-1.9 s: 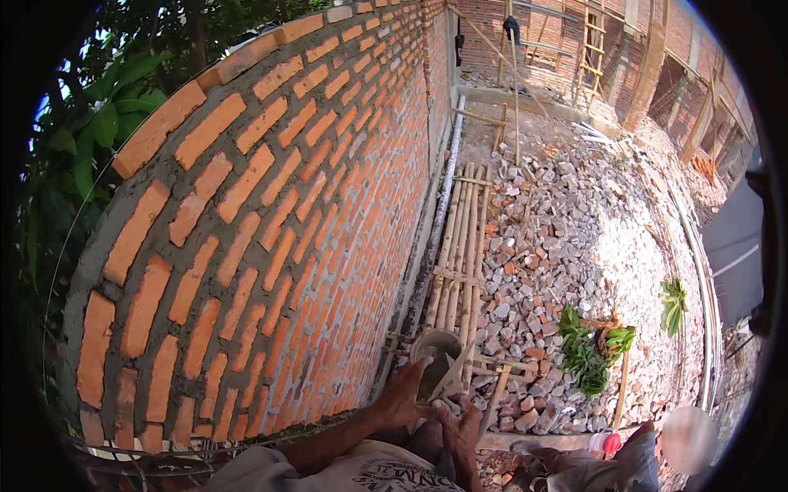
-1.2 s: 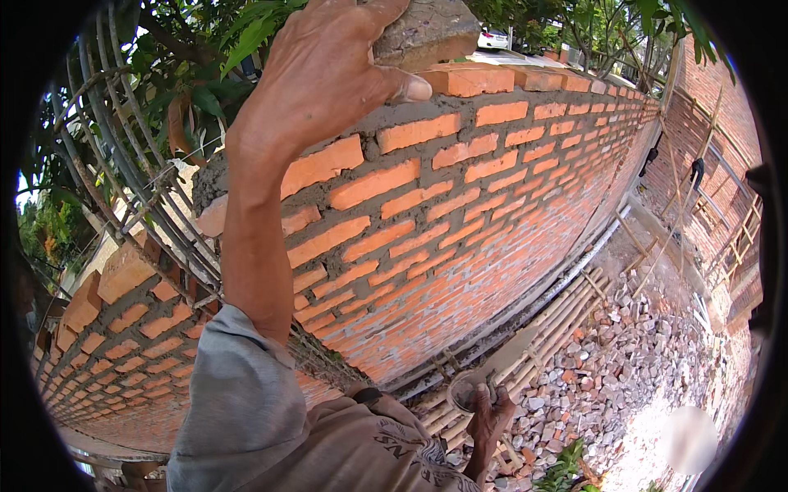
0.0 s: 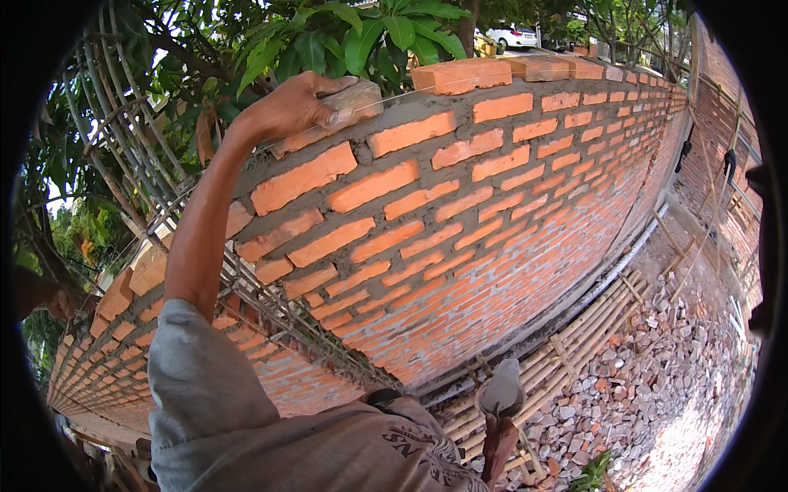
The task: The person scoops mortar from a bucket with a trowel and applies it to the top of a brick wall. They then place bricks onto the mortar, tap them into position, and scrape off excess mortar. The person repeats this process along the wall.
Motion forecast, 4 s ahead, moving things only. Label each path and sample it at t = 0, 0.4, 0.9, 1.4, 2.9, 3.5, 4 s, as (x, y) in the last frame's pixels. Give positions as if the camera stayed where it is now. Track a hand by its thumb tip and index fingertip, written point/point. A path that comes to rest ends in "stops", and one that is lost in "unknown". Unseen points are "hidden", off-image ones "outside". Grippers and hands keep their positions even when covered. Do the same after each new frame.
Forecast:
steel trowel with wooden handle: (502, 392) (491, 380) (482, 369) (449, 353) (463, 248) (406, 176) (403, 180)
grey-stained red brick: (330, 117) (346, 109) (358, 105) (369, 104) (354, 108) stops
left hand: (336, 126)/(350, 83) (362, 113)/(363, 78) (366, 109)/(370, 80) (377, 114)/(381, 80) (291, 218)/(269, 202) (289, 200)/(248, 197) (292, 203)/(245, 199)
right hand: (489, 418)/(496, 431) (485, 407)/(495, 416) (478, 397)/(488, 408) (451, 383)/(465, 391) (440, 325)/(462, 306) (373, 248)/(380, 236) (369, 253)/(375, 240)

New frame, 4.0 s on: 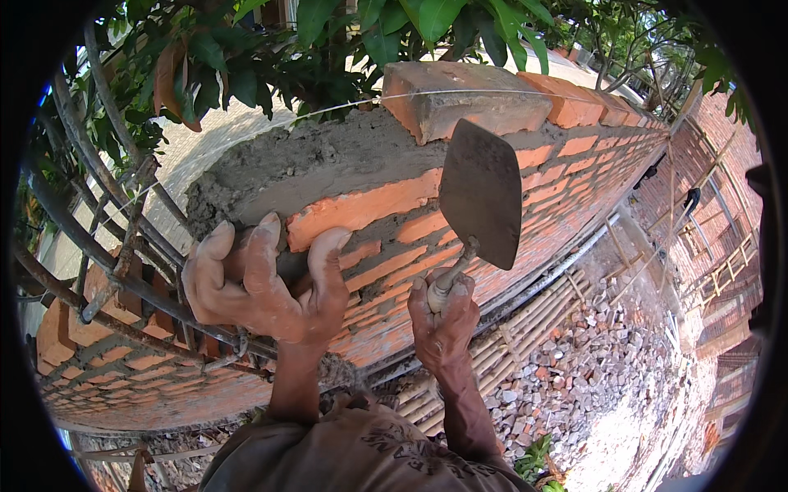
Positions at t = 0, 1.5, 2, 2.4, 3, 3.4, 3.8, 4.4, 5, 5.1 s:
steel trowel with wooden handle: (478, 207) (572, 263) (538, 211) (523, 188) (522, 181) (559, 206) (556, 179) (588, 4) (587, 26) (682, 55)
left hand: (345, 229)/(267, 222) (335, 232)/(274, 229) (328, 223)/(272, 219) (333, 226)/(274, 223) (452, 149)/(446, 113) (446, 145)/(446, 113) (443, 149)/(447, 113) (447, 145)/(444, 113) stops
right hand: (417, 288)/(435, 278) (455, 281)/(476, 273) (467, 259)/(476, 258) (472, 259)/(487, 252) (471, 258)/(492, 249) (479, 257)/(495, 257) (499, 252)/(510, 254) outside (579, 23)/(574, 14) (618, 48)/(609, 41)

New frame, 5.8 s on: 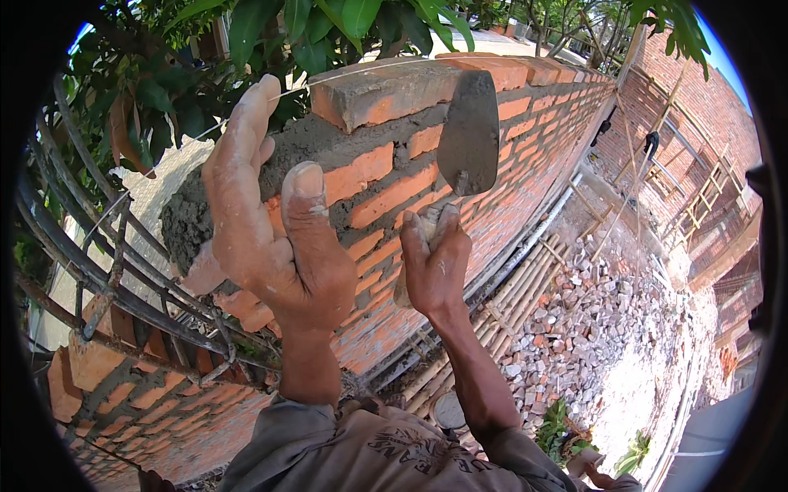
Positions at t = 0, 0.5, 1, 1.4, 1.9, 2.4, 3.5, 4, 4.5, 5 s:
steel trowel with wooden handle: (467, 148) (450, 203) (430, 194) (321, 243) (365, 233) (497, 218) (466, 248) (352, 280) (430, 490) (407, 481)
left hand: (315, 161)/(256, 96) (297, 201)/(253, 116) (286, 217)/(241, 127) (218, 271)/(200, 197) (290, 360)/(266, 308) (288, 341)/(270, 311) (283, 303)/(247, 278) (295, 269)/(257, 249) (362, 374)/(364, 362) (357, 371)/(350, 364)
right hand: (407, 224)/(419, 232) (385, 288)/(397, 277) (388, 272)/(397, 262) (366, 301)/(374, 287) (391, 293)/(403, 284) (422, 260)/(438, 246) (383, 284)/(398, 272) (387, 324)/(399, 314) (405, 491)/(406, 491) (392, 471)/(390, 472)

